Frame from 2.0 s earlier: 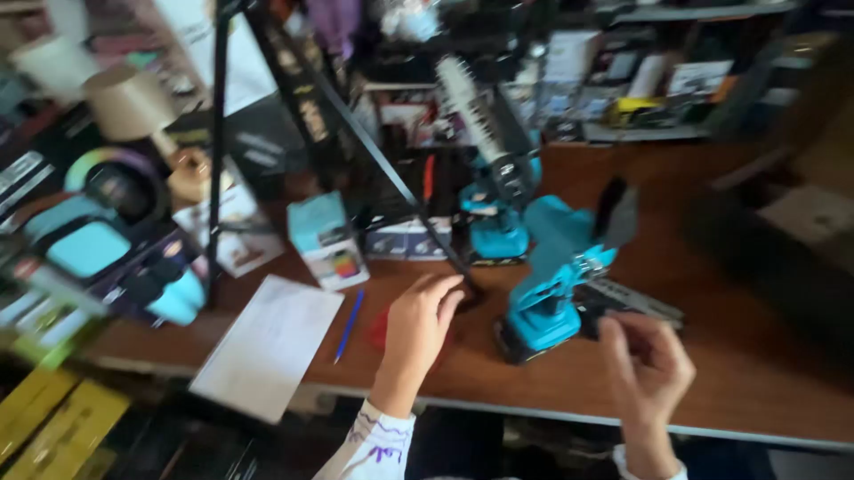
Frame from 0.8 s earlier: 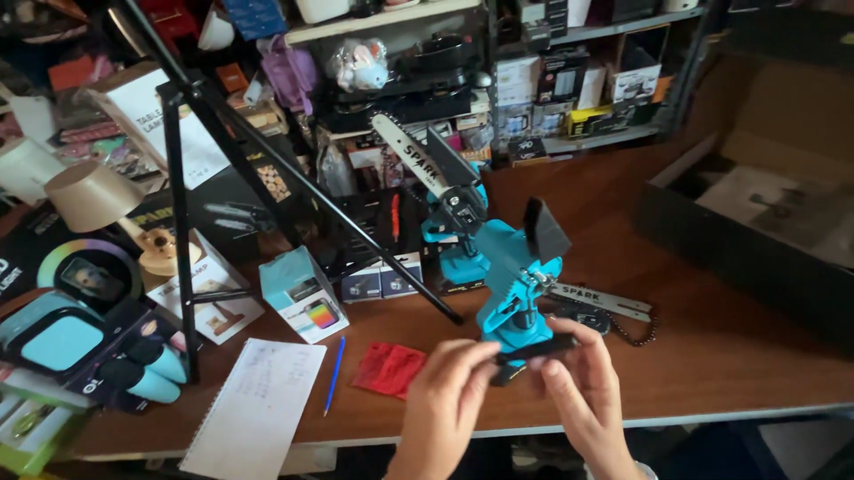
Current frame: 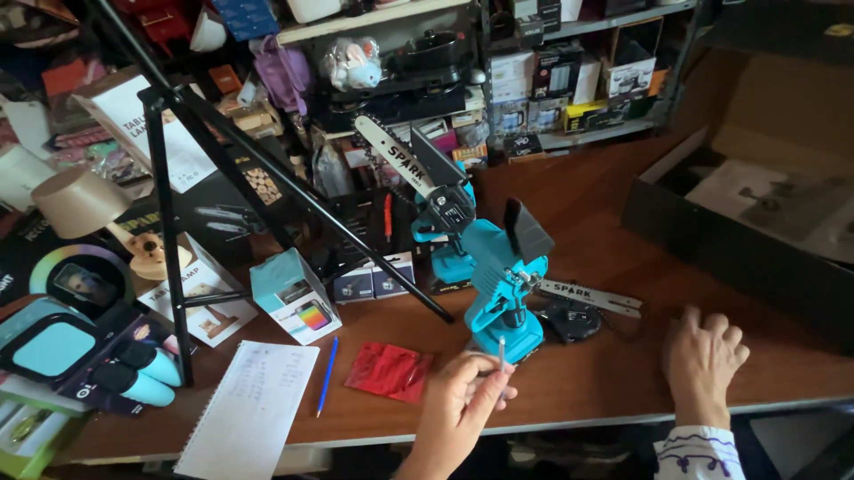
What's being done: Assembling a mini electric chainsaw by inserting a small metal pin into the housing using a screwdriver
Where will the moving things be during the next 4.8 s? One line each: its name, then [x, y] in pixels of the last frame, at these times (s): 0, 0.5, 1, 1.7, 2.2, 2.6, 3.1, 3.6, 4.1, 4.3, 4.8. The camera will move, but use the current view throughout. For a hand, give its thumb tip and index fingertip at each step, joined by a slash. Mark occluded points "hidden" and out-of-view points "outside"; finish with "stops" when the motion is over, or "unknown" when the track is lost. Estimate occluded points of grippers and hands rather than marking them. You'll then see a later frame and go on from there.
black screwdriver handle: [718, 308] [678, 324] stops
metal screwdriver shaft: [502, 360] [522, 337] [547, 309] [531, 307] [532, 309] [544, 308] [540, 306] stops
left hand: [504, 376]/[510, 373] [539, 359]/[537, 355] [507, 311]/[479, 272] [503, 309]/[477, 270] [500, 308]/[476, 271] [501, 309]/[477, 273] [501, 309]/[477, 273] [502, 308]/[480, 270] [500, 304]/[487, 270] stops
right hand: [676, 325]/[690, 310] [543, 390]/[545, 360] [576, 335]/[574, 321] [546, 330]/[553, 325] [547, 335]/[546, 345] [575, 336]/[570, 324] [569, 327]/[562, 318] [553, 318]/[549, 315] [559, 312]/[556, 307] [558, 317]/[550, 310] [562, 320]/[558, 315]

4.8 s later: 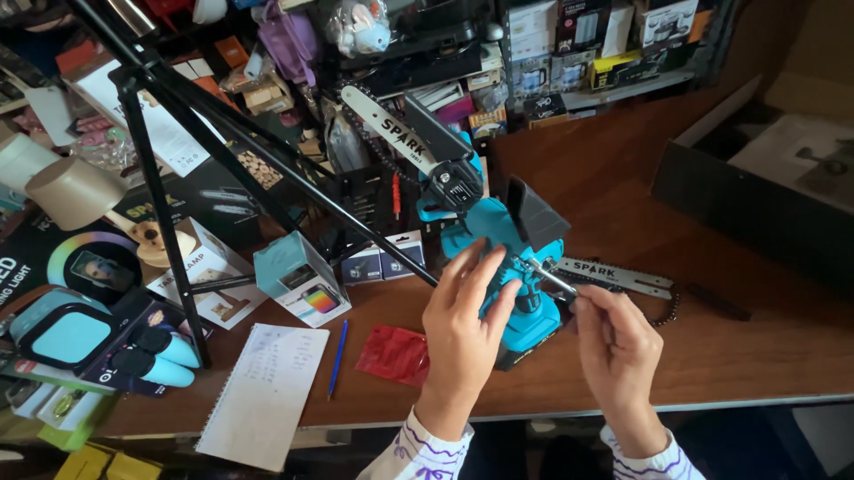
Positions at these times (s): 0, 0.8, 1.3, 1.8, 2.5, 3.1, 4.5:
metal screwdriver shaft: [556, 280] [551, 286] [558, 289] [561, 289] [599, 288] [562, 291] [461, 246]
left hand: [514, 281]/[501, 252] [510, 282]/[502, 255] [515, 269]/[532, 261] [525, 270]/[531, 272] [532, 275]/[524, 267] [512, 282]/[497, 272] [448, 254]/[434, 227]
right hand: [584, 302]/[579, 296] [575, 309]/[568, 299] [581, 311]/[573, 300] [585, 310]/[576, 300] [620, 309]/[611, 303] [583, 315]/[578, 307] [520, 280]/[537, 281]

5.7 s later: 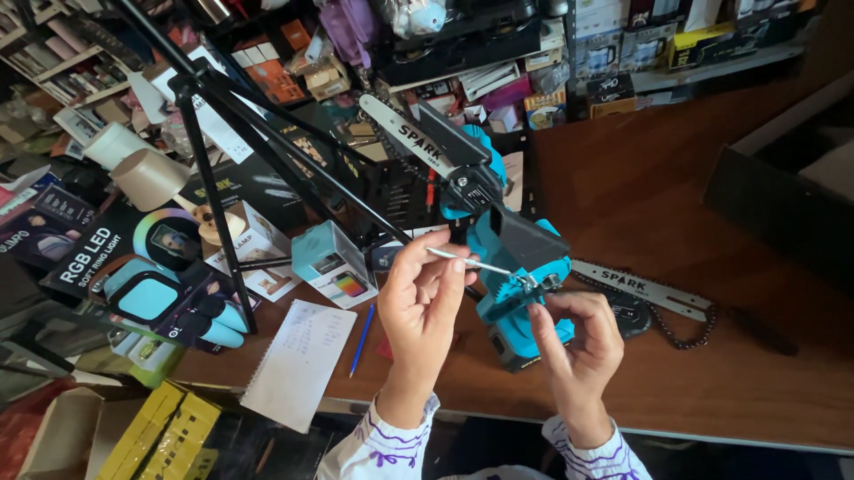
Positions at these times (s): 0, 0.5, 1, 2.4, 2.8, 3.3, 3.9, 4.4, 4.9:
left hand: [458, 266]/[449, 238] [460, 265]/[450, 239] [467, 268]/[457, 238] [459, 260]/[452, 250] [461, 255]/[454, 251] [470, 257]/[448, 254] stops
right hand: [536, 308]/[549, 302] [535, 310]/[549, 304] [530, 299]/[540, 297] [525, 286]/[529, 290] [529, 285]/[531, 290] [529, 284]/[531, 290] [531, 287]/[533, 292] [520, 287]/[529, 293] [522, 290]/[529, 297]

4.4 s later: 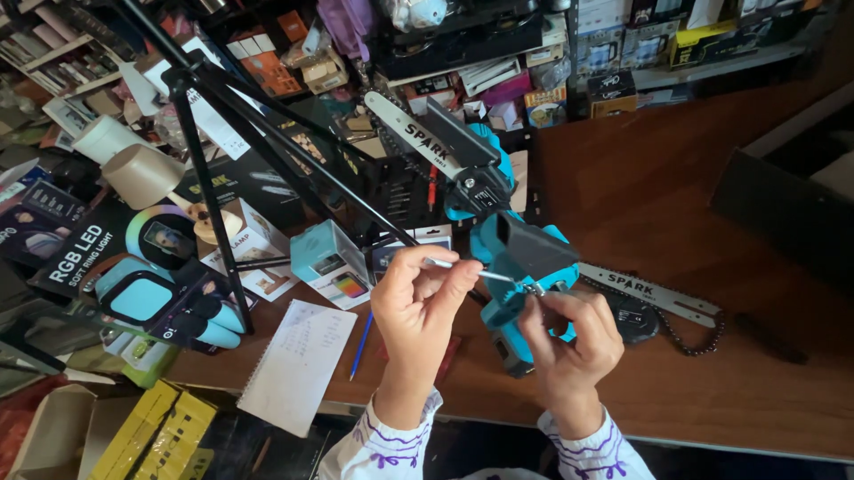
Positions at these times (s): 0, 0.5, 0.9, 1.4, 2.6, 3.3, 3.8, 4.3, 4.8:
left hand: [472, 267]/[452, 263] [479, 269]/[459, 263] [479, 269]/[459, 261] [486, 270]/[465, 260] [503, 267]/[478, 250] [509, 262]/[462, 273] [493, 260]/[483, 260] [473, 265]/[482, 272] [488, 265]/[464, 265]

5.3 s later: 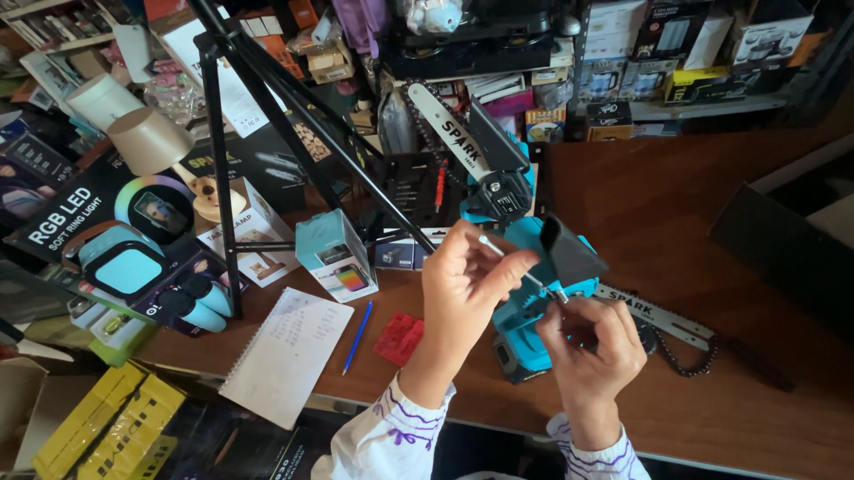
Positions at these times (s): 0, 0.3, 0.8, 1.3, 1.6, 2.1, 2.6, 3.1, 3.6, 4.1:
teal mini chainsaw body without bar: [540, 285] [541, 284] [541, 286] [541, 285] [542, 286] [541, 286] [540, 286] [548, 286] [561, 294] [557, 289]
metal screwdriver shaft: [512, 263] [518, 265] [510, 268] [510, 267] [515, 266] [514, 261] [475, 255] [473, 271] [503, 296] [531, 320]
left hand: [533, 259]/[499, 262] [514, 265]/[520, 252] [519, 266]/[498, 270] [502, 267]/[518, 260] [510, 267]/[503, 266] [514, 259]/[501, 263] [473, 250]/[482, 246] [472, 259]/[485, 261] [560, 301]/[516, 309] [560, 298]/[531, 333]
right hand: [559, 300]/[563, 308] [558, 300]/[566, 307] [561, 301]/[568, 310] [562, 302]/[569, 307] [561, 302]/[573, 308] [563, 300]/[568, 309] [563, 300]/[568, 308] [567, 307]/[576, 311] [549, 311]/[629, 274] [537, 314]/[576, 276]

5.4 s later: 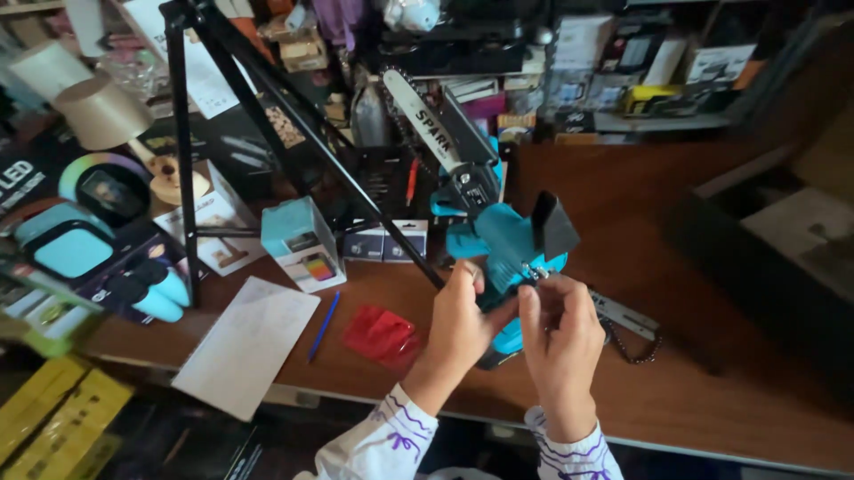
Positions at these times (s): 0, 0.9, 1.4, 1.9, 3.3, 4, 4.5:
teal mini chainsaw body without bar: [518, 267] [517, 263] [515, 264] [520, 256] [524, 249] [524, 250] [539, 256]
left hand: [525, 297]/[480, 288] [520, 298]/[486, 277] [523, 296]/[490, 265] [528, 288]/[494, 268] [490, 225]/[508, 222] [488, 223]/[504, 232] [516, 234]/[528, 221]
right hand: [528, 293]/[544, 286] [533, 277]/[545, 249] [528, 277]/[545, 248] [536, 269]/[557, 234] [526, 298]/[595, 231] [517, 282]/[554, 246] [534, 289]/[564, 234]

